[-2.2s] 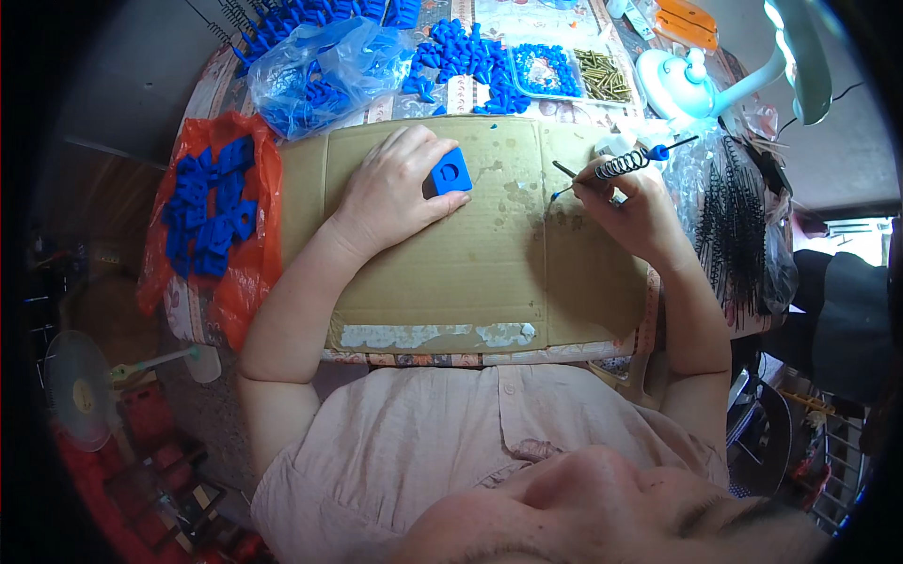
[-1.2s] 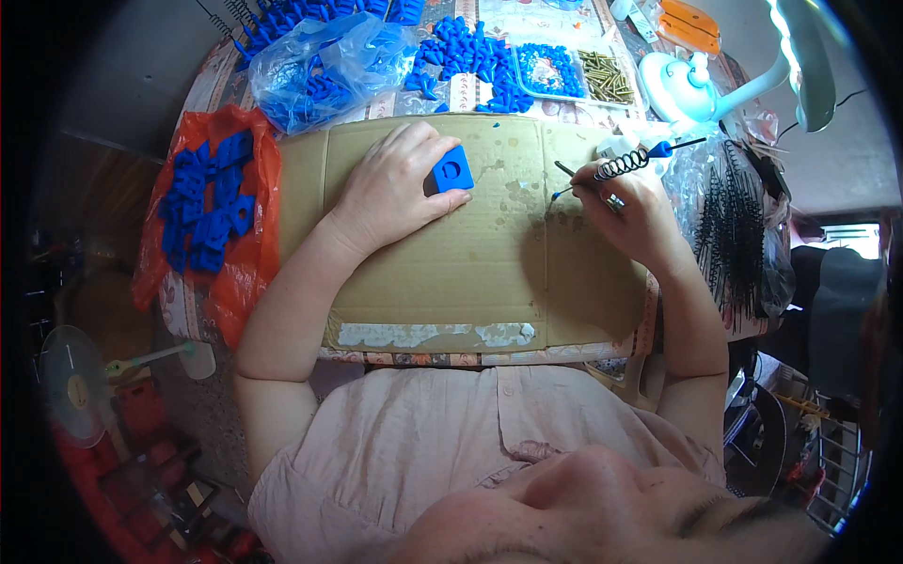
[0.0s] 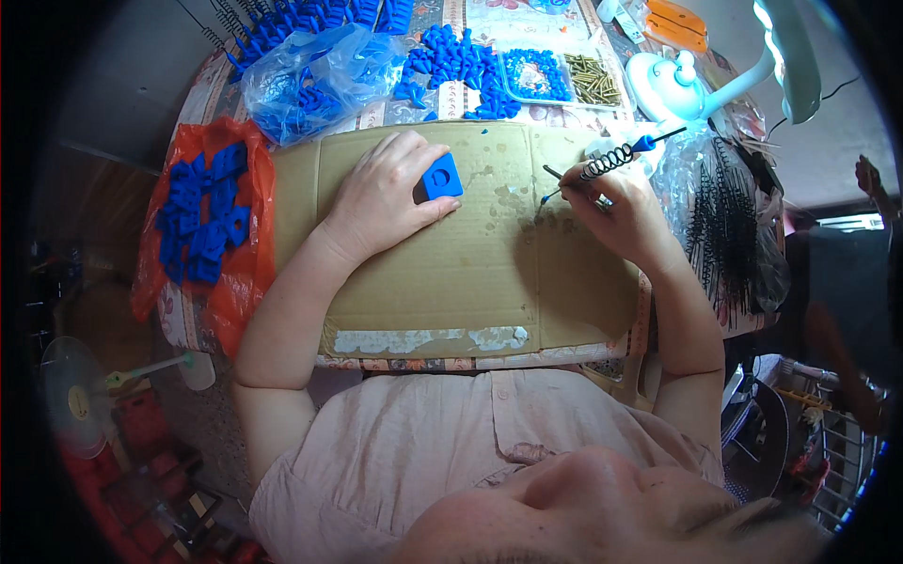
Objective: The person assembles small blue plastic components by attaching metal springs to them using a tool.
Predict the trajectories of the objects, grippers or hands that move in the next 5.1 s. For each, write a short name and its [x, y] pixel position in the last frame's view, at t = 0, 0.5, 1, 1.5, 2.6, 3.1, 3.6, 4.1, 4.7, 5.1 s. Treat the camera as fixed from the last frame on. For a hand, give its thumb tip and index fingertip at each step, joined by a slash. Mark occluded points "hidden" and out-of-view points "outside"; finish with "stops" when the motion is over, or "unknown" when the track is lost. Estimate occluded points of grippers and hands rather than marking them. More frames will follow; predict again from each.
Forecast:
blue plastic block with round hole: [442, 178] [442, 177] [442, 177] hidden hidden [447, 175] [447, 174] [445, 174] [468, 164] [460, 171]
black spring rod with blue cone: [610, 160] [610, 159] [609, 159] [609, 157] [606, 152] [603, 148] [604, 147] [601, 148] [613, 137] [608, 134]

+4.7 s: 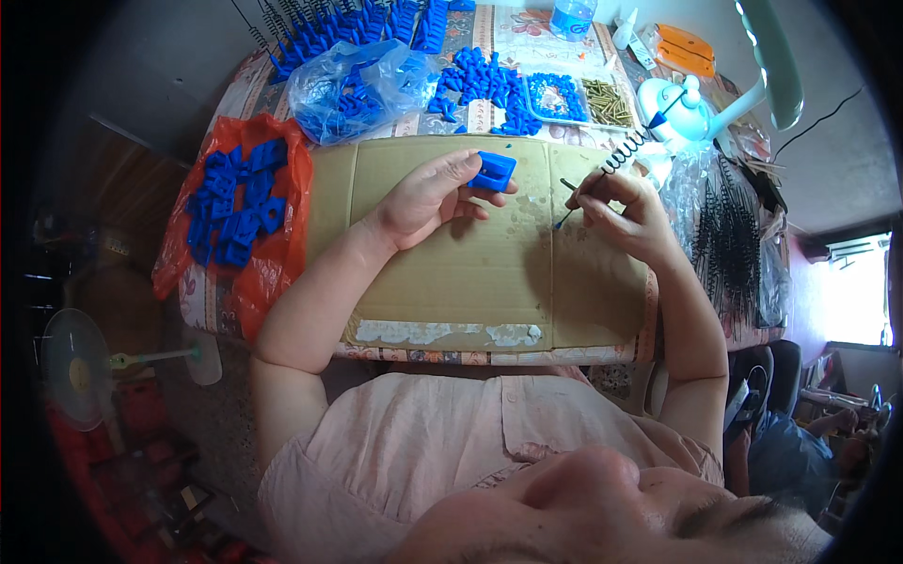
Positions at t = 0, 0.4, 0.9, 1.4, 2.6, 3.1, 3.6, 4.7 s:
blue plastic block with round hole: [492, 172] [485, 178] [482, 179] [479, 182] [482, 185] hidden hidden [474, 177]
black spring rod with blue cone: [622, 152] [618, 150] [628, 159] [609, 168] [611, 163] [610, 162] [610, 161] [585, 176]
left hand: [471, 156]/[502, 168] [469, 157]/[496, 179] [486, 201]/[488, 158] [483, 203]/[484, 163] [483, 206]/[486, 168] unknown
right hand: [581, 201]/[579, 198] [582, 198]/[581, 199] [582, 197]/[582, 192] [581, 196]/[583, 187] [579, 196]/[581, 187] [578, 196]/[583, 189] [579, 195]/[582, 188] [599, 234]/[609, 228]

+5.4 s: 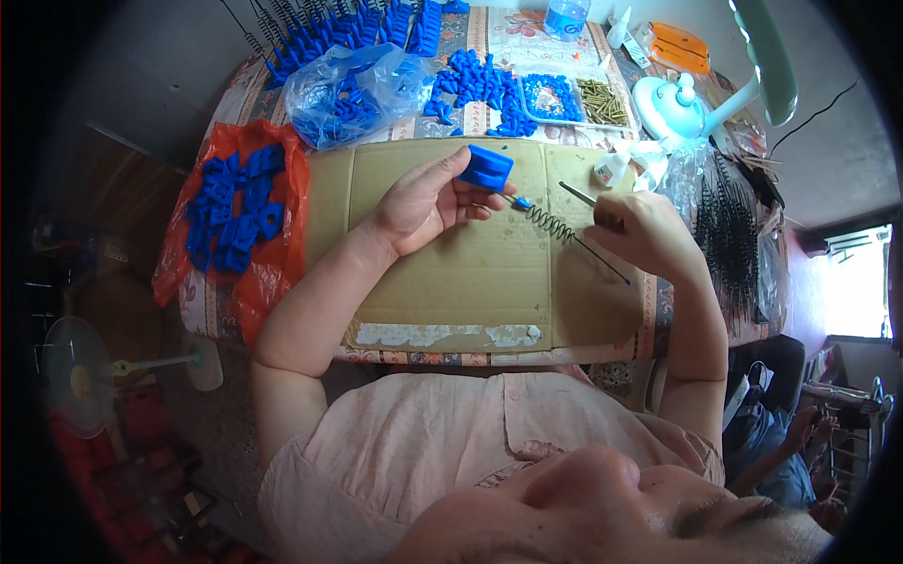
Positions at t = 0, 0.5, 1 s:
blue plastic block with round hole: [487, 169] [517, 209] [526, 222]
left hand: [462, 152]/[499, 164] [504, 214]/[524, 206] [517, 233]/[530, 217]
right hand: [600, 238]/[613, 233] [553, 237]/[554, 219] [545, 233]/[550, 220]

